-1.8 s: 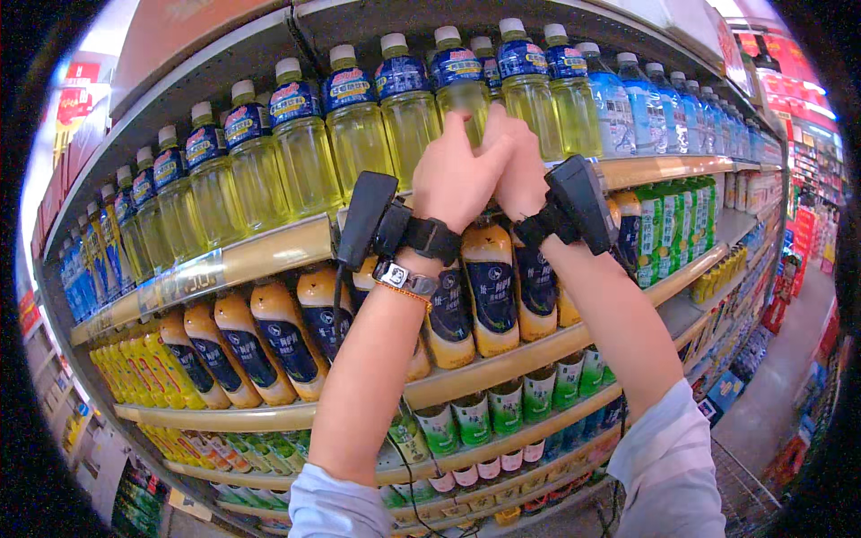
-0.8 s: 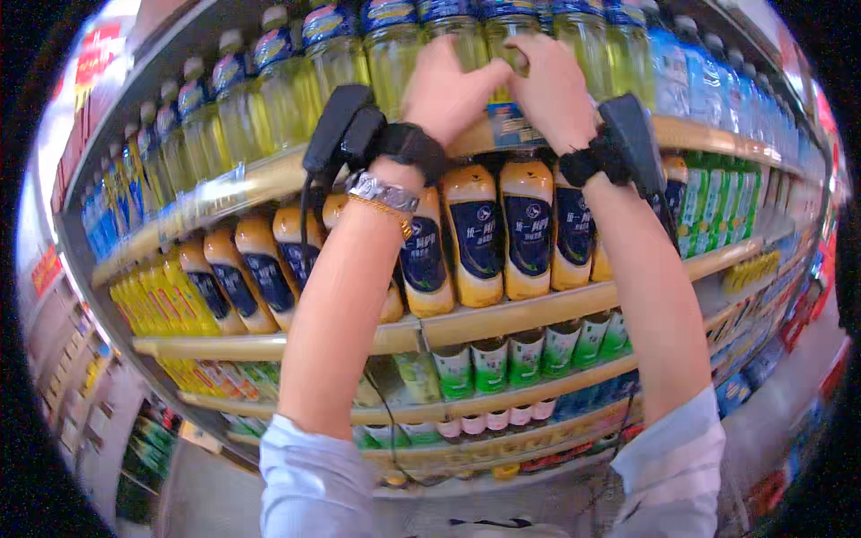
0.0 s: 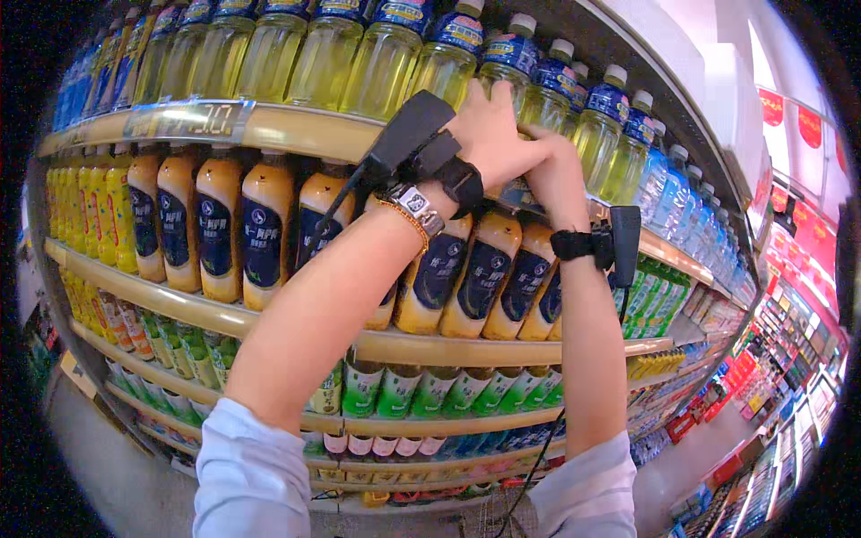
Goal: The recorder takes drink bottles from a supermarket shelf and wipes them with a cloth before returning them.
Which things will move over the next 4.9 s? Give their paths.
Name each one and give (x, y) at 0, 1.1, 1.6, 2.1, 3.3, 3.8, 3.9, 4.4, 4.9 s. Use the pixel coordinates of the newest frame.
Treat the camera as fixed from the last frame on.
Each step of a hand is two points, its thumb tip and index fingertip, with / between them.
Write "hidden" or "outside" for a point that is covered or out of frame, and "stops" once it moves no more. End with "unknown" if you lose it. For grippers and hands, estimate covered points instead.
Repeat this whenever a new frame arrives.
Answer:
left hand: (542, 145)/(503, 86) (527, 142)/(510, 88) (529, 150)/(512, 102) (518, 144)/(497, 105) (513, 144)/(485, 119) (522, 144)/(490, 120) (520, 145)/(488, 120) (527, 143)/(497, 119) (523, 143)/(495, 113)
right hand: (520, 150)/(520, 129) (507, 149)/(525, 108) (507, 153)/(517, 146) (503, 157)/(508, 151) (505, 157)/(504, 156) (507, 150)/(497, 136) (503, 150)/(493, 139) (516, 152)/(507, 137) (512, 150)/(501, 139)

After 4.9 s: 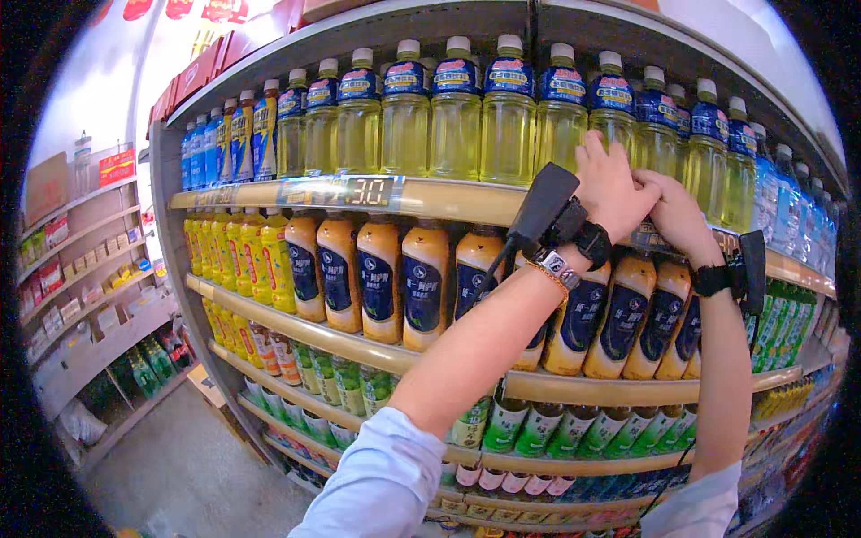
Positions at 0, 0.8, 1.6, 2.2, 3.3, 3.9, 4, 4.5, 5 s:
yellow drink bottle with blue label: (705, 151) (705, 151) (706, 154) (702, 152) (758, 168) (617, 511) (601, 525) outside (405, 524)
left hand: (646, 183)/(617, 158) (649, 180)/(619, 189) (638, 171)/(610, 186) (641, 173)/(613, 188) (559, 399)/(552, 396) outside outside outside outside
right hand: (639, 192)/(628, 182) (638, 188)/(633, 186) (697, 161)/(727, 150) (684, 177)/(722, 147) (740, 164)/(794, 170) (614, 534)/(638, 495) outside/(616, 507) outside/(521, 528) outside/(420, 502)

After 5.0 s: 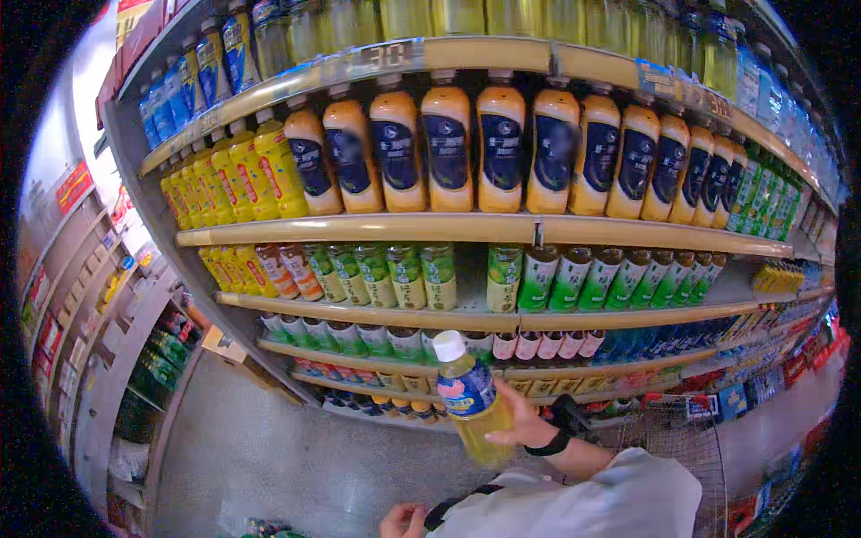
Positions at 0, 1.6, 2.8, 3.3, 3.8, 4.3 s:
yellow drink bottle with blue label: (474, 403) (203, 367) (153, 335) (159, 319) (156, 310) (159, 309)
pinkish-brown cloth: hidden (187, 269) (187, 269) (203, 274) (182, 267) (148, 288)
left hand: (421, 507)/(423, 507) (228, 390)/(217, 382) (154, 343)/(160, 338) (155, 328)/(165, 325) (151, 322)/(160, 316) (155, 318)/(163, 309)
right hand: (483, 441)/(481, 377) (192, 373)/(188, 342) (191, 291)/(192, 282) (205, 289)/(208, 282) (188, 262)/(189, 259) (151, 292)/(150, 286)

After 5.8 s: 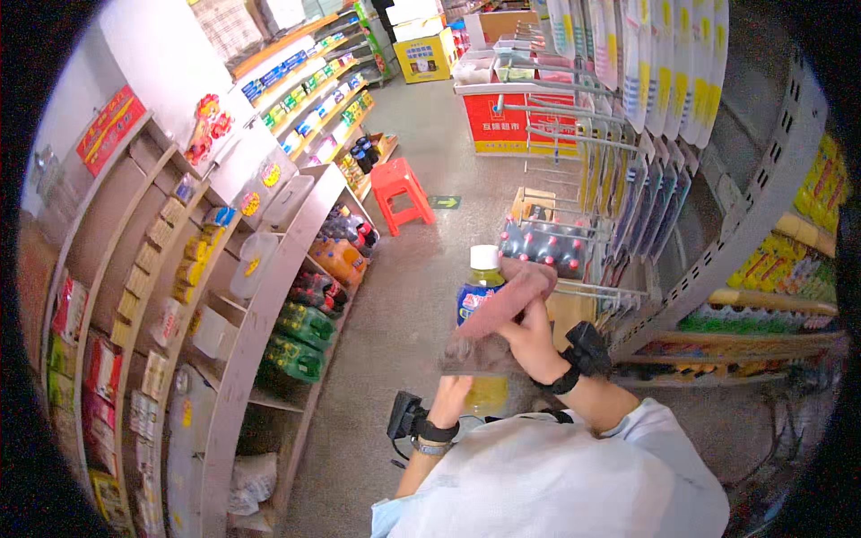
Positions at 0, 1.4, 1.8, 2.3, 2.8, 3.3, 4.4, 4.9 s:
yellow drink bottle with blue label: (482, 330) (475, 344) (483, 346) (457, 331) (421, 343) (395, 368) (462, 349) (469, 358)
pinkish-brown cloth: (495, 320) (492, 311) (492, 323) (501, 319) (469, 317) (400, 362) (485, 353) (479, 354)
left hand: (464, 367)/(465, 341) (440, 291)/(442, 273) (463, 301)/(460, 300) (404, 286)/(416, 289) (379, 305)/(380, 306) (374, 335)/(365, 341) (423, 302)/(428, 299) (447, 316)/(442, 317)
right hand: (485, 319)/(502, 278) (468, 331)/(463, 299) (481, 323)/(467, 312) (492, 345)/(485, 327) (432, 362)/(424, 327) (391, 358)/(391, 340) (474, 364)/(464, 328) (475, 365)/(464, 326)

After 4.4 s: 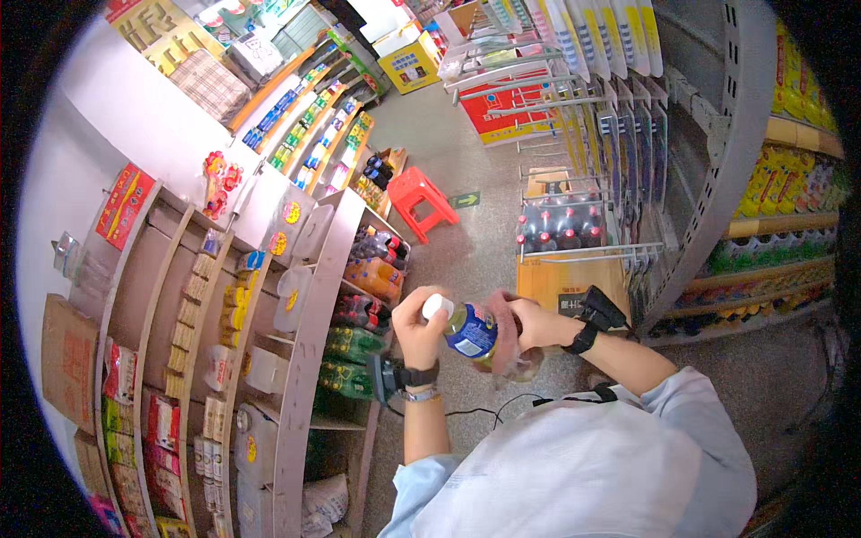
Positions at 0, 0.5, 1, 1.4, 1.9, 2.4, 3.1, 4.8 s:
yellow drink bottle with blue label: (482, 336) (491, 344) (478, 338) (467, 328) (462, 338) (480, 341) (460, 315) (447, 301)
pinkish-brown cloth: (509, 336) (502, 338) (488, 325) (482, 312) (501, 340) (502, 350) (492, 319) (488, 327)
left hand: (436, 299)/(441, 295) (461, 307)/(458, 309) (451, 302)/(447, 310) (431, 288)/(431, 301) (411, 304)/(411, 313) (438, 305)/(431, 293) (467, 330)/(476, 317) (449, 318)/(422, 301)
right hand: (501, 349)/(487, 316) (501, 350)/(484, 313) (481, 343)/(489, 330) (488, 361)/(483, 335) (508, 349)/(489, 320) (491, 356)/(482, 317) (488, 324)/(488, 305) (492, 343)/(488, 321)

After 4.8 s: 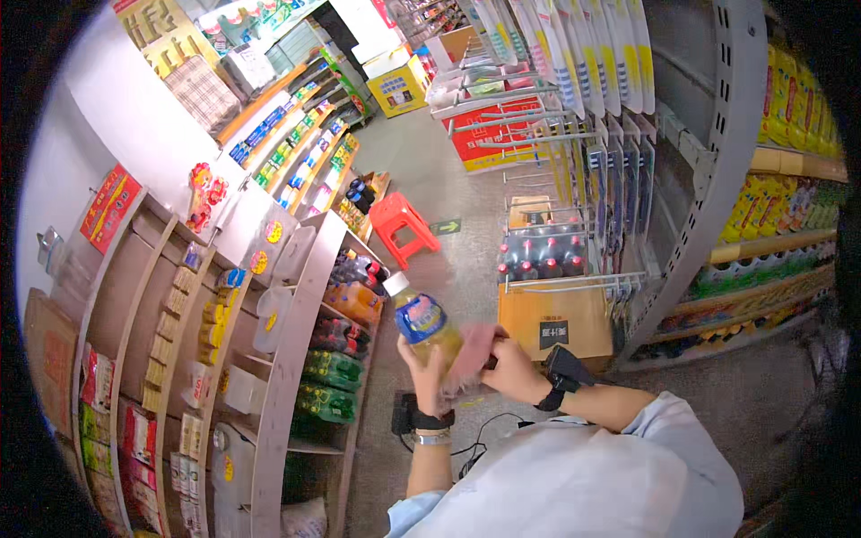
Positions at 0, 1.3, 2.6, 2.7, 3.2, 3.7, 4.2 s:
yellow drink bottle with blue label: (430, 331) (472, 336) (450, 341) (458, 345) (507, 311) (513, 293) (529, 297)
pinkish-brown cloth: (471, 356) (490, 350) (547, 355) (556, 354) (599, 335) (602, 331) (600, 325)
left hand: (432, 347)/(406, 330) (445, 351)/(447, 343) (441, 317)/(428, 326) (452, 322)/(439, 329) (508, 296)/(496, 298) (518, 276)/(503, 275) (531, 283)/(518, 277)
right hand: (475, 372)/(471, 351) (479, 364)/(484, 340) (555, 348)/(553, 339) (568, 343)/(566, 334) (611, 343)/(612, 335) (612, 340)/(617, 334) (612, 334)/(615, 325)

